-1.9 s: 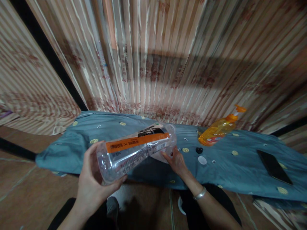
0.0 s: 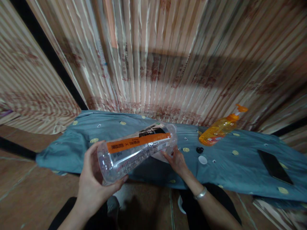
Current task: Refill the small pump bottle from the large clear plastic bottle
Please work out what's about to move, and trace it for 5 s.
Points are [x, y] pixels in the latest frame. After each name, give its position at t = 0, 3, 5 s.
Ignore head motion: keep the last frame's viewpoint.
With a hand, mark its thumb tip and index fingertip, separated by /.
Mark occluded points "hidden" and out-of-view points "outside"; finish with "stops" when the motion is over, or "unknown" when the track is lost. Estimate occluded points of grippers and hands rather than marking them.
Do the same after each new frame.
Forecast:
left hand: [123, 172]/[104, 143] [129, 174]/[105, 145] [136, 177]/[108, 156]

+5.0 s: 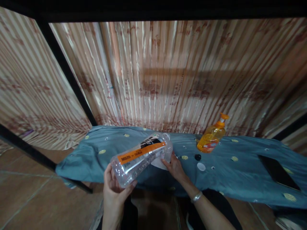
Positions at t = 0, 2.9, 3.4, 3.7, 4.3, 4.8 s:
large clear plastic bottle with orange label: [142, 157] hidden hidden hidden [142, 163] [142, 165]

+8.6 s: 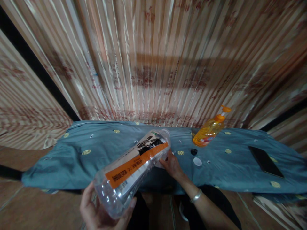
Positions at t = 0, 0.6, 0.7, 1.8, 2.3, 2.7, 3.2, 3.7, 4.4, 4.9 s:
left hand: [135, 192]/[94, 181] [134, 192]/[96, 180] [134, 192]/[96, 180] [132, 195]/[94, 181] [133, 194]/[93, 179] [133, 194]/[93, 179] [130, 194]/[93, 178] [128, 200]/[99, 190] [127, 197]/[103, 188] [128, 193]/[104, 186]

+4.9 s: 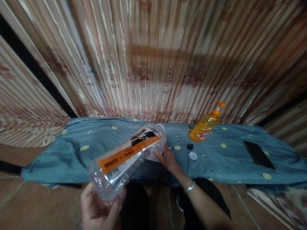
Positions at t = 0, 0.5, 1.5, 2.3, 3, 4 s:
left hand: [123, 184]/[100, 178] [122, 185]/[100, 179] [127, 188]/[101, 179] stops

